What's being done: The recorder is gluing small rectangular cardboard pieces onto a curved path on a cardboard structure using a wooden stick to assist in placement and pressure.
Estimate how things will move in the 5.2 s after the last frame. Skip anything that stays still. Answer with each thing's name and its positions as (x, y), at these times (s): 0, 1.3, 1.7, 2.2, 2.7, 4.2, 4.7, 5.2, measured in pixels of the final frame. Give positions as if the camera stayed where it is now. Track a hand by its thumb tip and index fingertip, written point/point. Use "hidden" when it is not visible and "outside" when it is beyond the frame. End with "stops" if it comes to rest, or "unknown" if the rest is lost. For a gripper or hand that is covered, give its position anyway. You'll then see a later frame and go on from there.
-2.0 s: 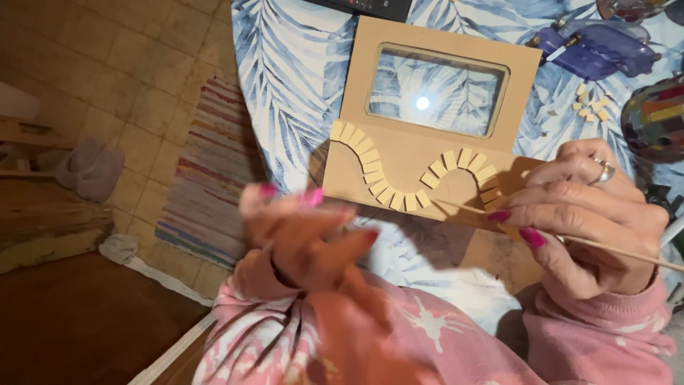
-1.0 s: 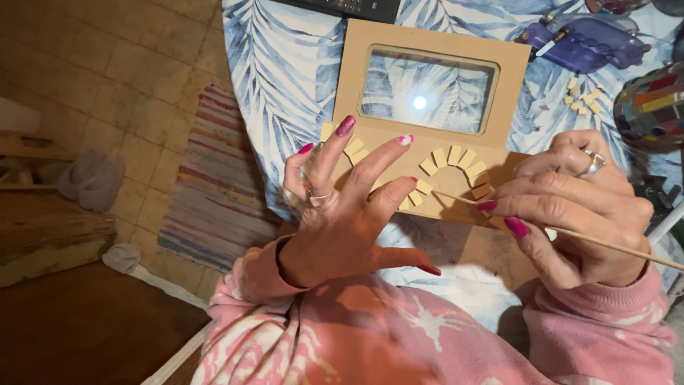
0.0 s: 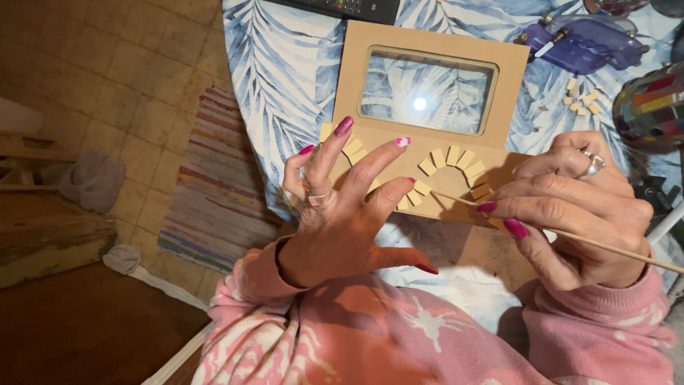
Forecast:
thin wooden stick: (558, 231) (565, 228) (565, 229) (564, 230) (565, 230) (595, 249) (606, 249) (593, 384)
small yellow cardboard tile: (427, 168) (426, 175) (428, 179) (428, 181) (428, 180) (421, 211) stops
left hand: (439, 264)/(403, 176) (442, 259)/(407, 169) (441, 265)/(408, 173) (440, 267)/(411, 173) (439, 268)/(412, 175) outside/(357, 329) outside/(354, 326) (429, 336)/(431, 308)
right hand: (511, 227)/(497, 200) (508, 211)/(503, 194) (507, 213)/(502, 197) (510, 222)/(500, 199) (511, 221)/(502, 199) (579, 250)/(573, 228) (601, 257)/(591, 234) (492, 352)/(478, 343)

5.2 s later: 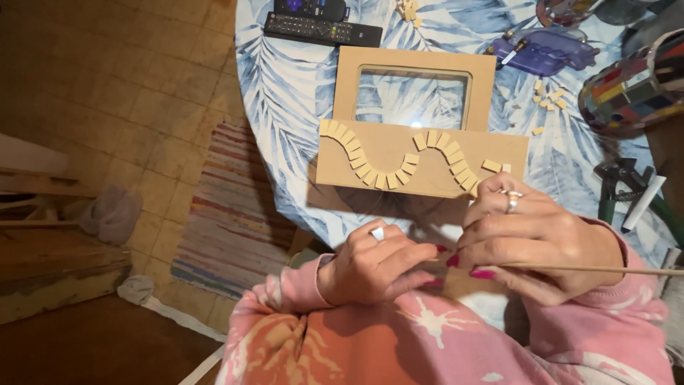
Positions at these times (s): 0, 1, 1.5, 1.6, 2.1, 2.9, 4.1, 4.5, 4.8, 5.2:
thin wooden stick: (566, 268) (546, 316) (469, 283) (458, 272) (468, 274) (527, 297) (533, 301) (538, 306) (540, 346) (534, 344)
small yellow cardboard tile: (420, 142) (420, 142) (431, 140) (432, 138) (431, 143) (422, 152) (414, 165) (424, 154) stops
left hand: (431, 279)/(429, 248) (411, 253)/(419, 250) (412, 248)/(419, 242) (413, 249)/(422, 242) (411, 257)/(421, 245) (411, 248)/(418, 241) (409, 248)/(415, 244) (409, 251)/(415, 245) (413, 252)/(424, 247) (419, 253)/(429, 249)
right hand: (483, 266)/(470, 257) (489, 145)/(478, 119) (449, 152)/(434, 120) (448, 150)/(432, 117) (445, 153)/(427, 123) (435, 166)/(419, 135) (442, 178)/(410, 151) (434, 171)/(412, 151) (565, 156)/(567, 126) (535, 183)/(540, 166)

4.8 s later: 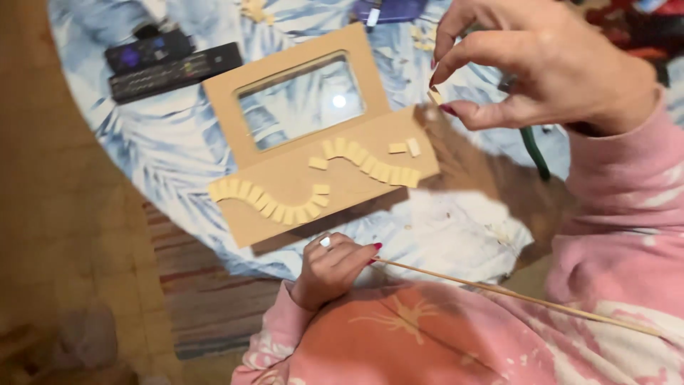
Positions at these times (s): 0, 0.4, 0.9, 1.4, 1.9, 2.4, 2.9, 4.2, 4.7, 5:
thin wooden stick: (517, 295) (512, 291) (510, 284) (481, 267) (479, 261) (486, 259) (481, 257) (476, 248) stops
right hand: (454, 115)/(440, 83) (453, 125)/(451, 106) (451, 46)/(463, 40) (347, 189)/(319, 175) (347, 190)/(306, 174) (352, 185)/(314, 175) (361, 162)/(329, 156) (353, 168)/(328, 171) (351, 178)/(323, 174) (351, 174)/(324, 173)

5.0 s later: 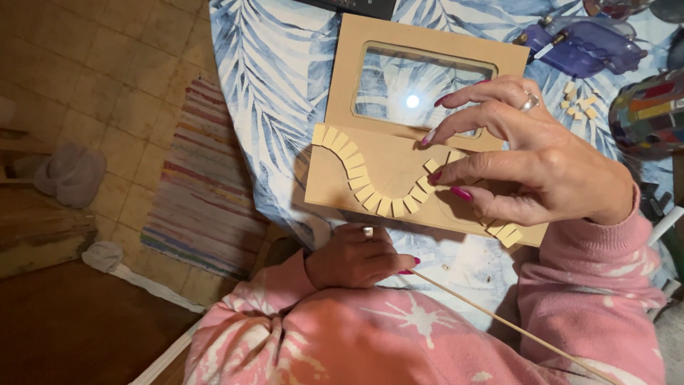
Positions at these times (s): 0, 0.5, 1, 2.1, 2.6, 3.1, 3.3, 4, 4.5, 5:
thin wooden stick: (513, 326) (518, 325) (519, 330) (522, 327) (528, 328) stops
small yellow cardboard tile: (432, 166) (432, 166) hidden hidden (430, 170) (434, 176) stops
right hand: (463, 199)/(440, 183) (460, 203)/(438, 177) (442, 205)/(425, 177) (442, 202)/(421, 180) (447, 196)/(430, 164) (449, 192)/(439, 168) (449, 195)/(438, 167) (451, 196)/(444, 169) stops

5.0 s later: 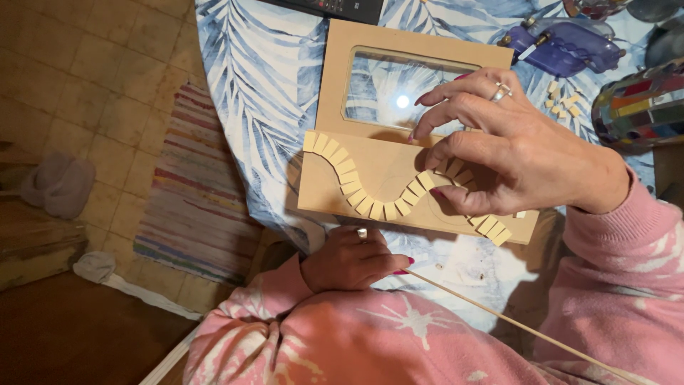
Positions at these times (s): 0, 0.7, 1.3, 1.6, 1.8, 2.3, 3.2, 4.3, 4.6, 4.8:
thin wooden stick: (522, 327) (521, 328) (527, 331) (530, 349) stops
right hand: (441, 196)/(437, 170) (441, 198)/(438, 170) (478, 181)/(478, 150) (459, 191)/(461, 158) (448, 198)/(443, 169) (438, 195)/(421, 172) (432, 201)/(413, 185) (433, 198)/(414, 184) (441, 202)/(422, 176) (444, 197)/(424, 175)

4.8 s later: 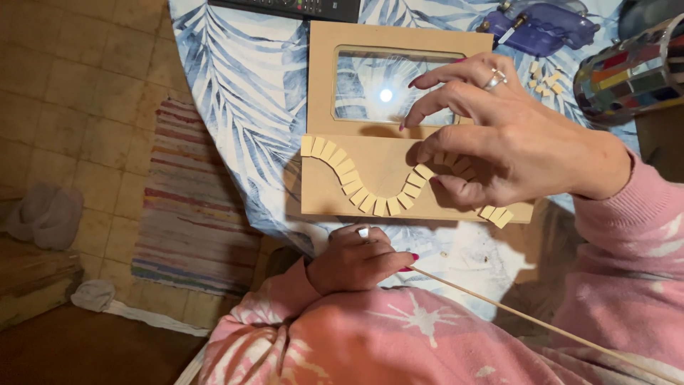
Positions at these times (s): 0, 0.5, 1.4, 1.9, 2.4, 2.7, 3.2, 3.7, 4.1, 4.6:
small yellow cardboard tile: (439, 157) (439, 157) (439, 157) (439, 157) (439, 157) (436, 157) (428, 160) stops
right hand: (442, 184)/(420, 164) (440, 185)/(422, 165) (437, 183)/(417, 166) (436, 186)/(419, 165) (449, 171)/(450, 136) (450, 168)/(450, 141) (448, 174)/(436, 149) (445, 175)/(433, 151) stops

